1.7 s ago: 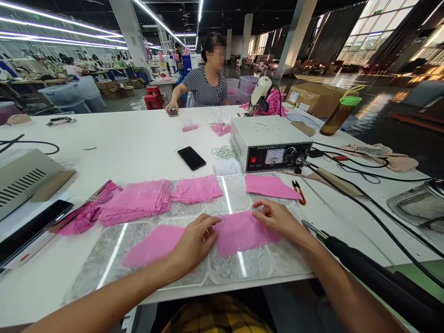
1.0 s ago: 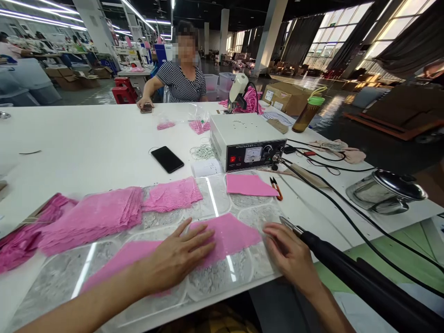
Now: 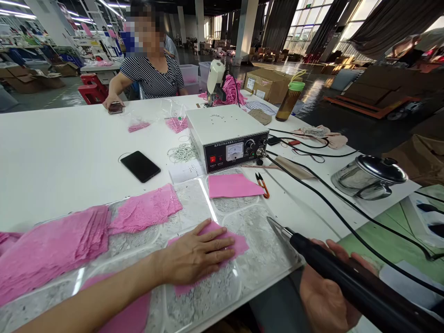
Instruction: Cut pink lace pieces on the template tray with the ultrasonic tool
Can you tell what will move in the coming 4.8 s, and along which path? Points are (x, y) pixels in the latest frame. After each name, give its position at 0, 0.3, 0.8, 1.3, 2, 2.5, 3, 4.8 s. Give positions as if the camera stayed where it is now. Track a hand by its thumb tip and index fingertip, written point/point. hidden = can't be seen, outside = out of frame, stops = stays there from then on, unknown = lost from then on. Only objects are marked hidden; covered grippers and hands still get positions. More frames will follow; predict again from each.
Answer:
black ultrasonic cutting tool: (358, 280) (357, 266) (332, 267) (327, 265) (330, 266) (312, 278) hidden hidden
left hand: (219, 267)/(237, 254) (220, 269)/(237, 256) (223, 270)/(239, 257) (223, 271)/(239, 256) (224, 270)/(239, 254) (183, 281)/(203, 271) (160, 301)/(186, 292) outside

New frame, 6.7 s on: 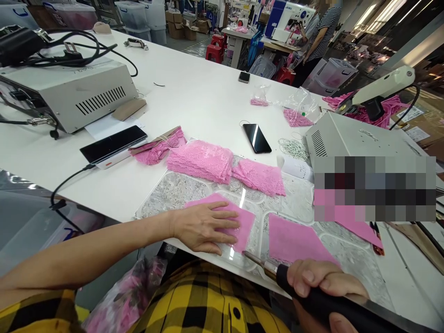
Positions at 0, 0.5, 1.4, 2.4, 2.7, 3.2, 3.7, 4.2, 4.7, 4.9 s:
black ultrasonic cutting tool: (336, 306) (342, 307) (272, 254) (232, 233) (229, 231) (227, 227) (231, 224) (252, 229) (356, 293) (362, 301)
left hand: (222, 256)/(235, 243) (222, 256)/(235, 243) (173, 207)/(194, 210) (185, 212)/(186, 216) (185, 212)/(186, 215) (184, 210)/(187, 215) (171, 202)/(186, 215) (170, 206)/(187, 216) (171, 199)/(187, 211) (172, 198)/(186, 210)
right hand: (339, 312)/(330, 293) (334, 306)/(328, 293) (271, 252)/(268, 239) (224, 231)/(223, 218) (220, 229)/(221, 217) (215, 223)/(217, 212) (214, 222)/(218, 209) (238, 225)/(238, 212) (337, 290)/(323, 261) (335, 297)/(321, 267)

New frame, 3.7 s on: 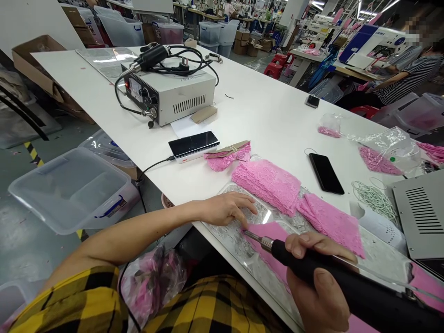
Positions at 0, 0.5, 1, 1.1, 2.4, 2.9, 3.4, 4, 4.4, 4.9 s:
black ultrasonic cutting tool: (350, 283) (399, 311) outside outside hidden outside outside (358, 287) (357, 283) (355, 282)
left hand: (232, 211)/(245, 231) (232, 215)/(246, 232) (236, 209)/(249, 227) (238, 209)/(249, 227) (237, 212)/(258, 226) (239, 212)/(251, 225) (228, 207)/(245, 227) (226, 210)/(241, 229) stops
right hand: (321, 268)/(318, 251) (365, 290)/(360, 271) outside outside outside outside unknown

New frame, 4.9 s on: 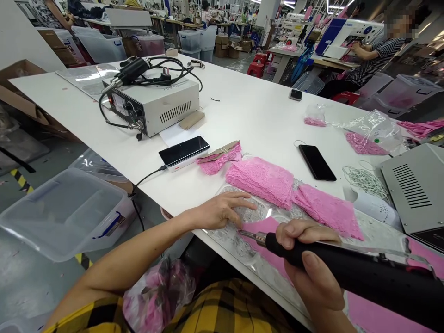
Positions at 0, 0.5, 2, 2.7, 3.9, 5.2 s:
black ultrasonic cutting tool: (350, 270) (352, 258) (370, 253) (384, 253) (406, 256) (434, 263)
left hand: (231, 214)/(241, 231) (227, 215)/(240, 231) (227, 213)/(243, 227) (225, 212)/(242, 227) (264, 223)/(270, 224) (265, 224)/(268, 222)
right hand: (308, 250)/(307, 243) (312, 240)/(310, 231) (328, 236)/(328, 230) (346, 235)/(345, 228) (357, 233)/(359, 226) (383, 241)/(381, 232)

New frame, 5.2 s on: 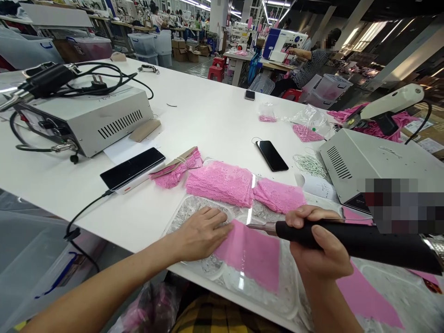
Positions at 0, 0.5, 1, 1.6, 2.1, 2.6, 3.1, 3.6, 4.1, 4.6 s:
black ultrasonic cutting tool: (347, 240) (344, 239) (388, 259) (390, 264) (433, 285) (434, 286) outside (442, 295) outside outside
right hand: (314, 229)/(311, 220) (308, 227)/(306, 221) (339, 239)/(338, 231) (340, 245)/(338, 238) (377, 261)/(374, 250) (374, 260)/(373, 252) (393, 277)/(387, 264) (387, 274)/(379, 263) (420, 315)/(404, 296) (409, 315)/(395, 296)

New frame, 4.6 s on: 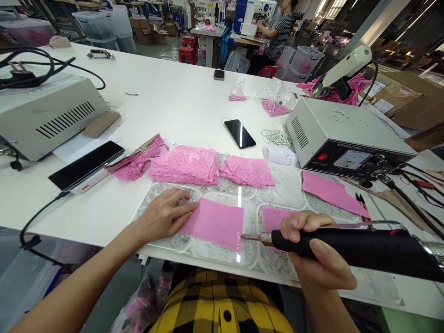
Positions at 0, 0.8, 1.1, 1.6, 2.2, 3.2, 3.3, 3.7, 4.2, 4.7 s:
black ultrasonic cutting tool: (350, 249) (414, 216) (387, 209) (386, 209) (386, 211) (380, 210) (378, 209) (375, 210) (378, 206) (387, 208)
left hand: (190, 210)/(200, 206) (252, 237)/(258, 236) (274, 236)/(277, 230) (265, 207)/(265, 208) (272, 230)/(280, 229) (264, 240)/(278, 233) (265, 242)/(277, 233) (271, 244)/(278, 232) (270, 244)/(278, 233) (279, 256)/(277, 245)
right hand: (315, 242)/(309, 231) (363, 205)/(360, 198) (344, 201)/(342, 193) (346, 203)/(343, 194) (348, 203)/(344, 194) (341, 202)/(338, 194) (339, 203)/(336, 194) (336, 201)/(334, 194) (341, 199)/(337, 193) (347, 205)/(341, 198)

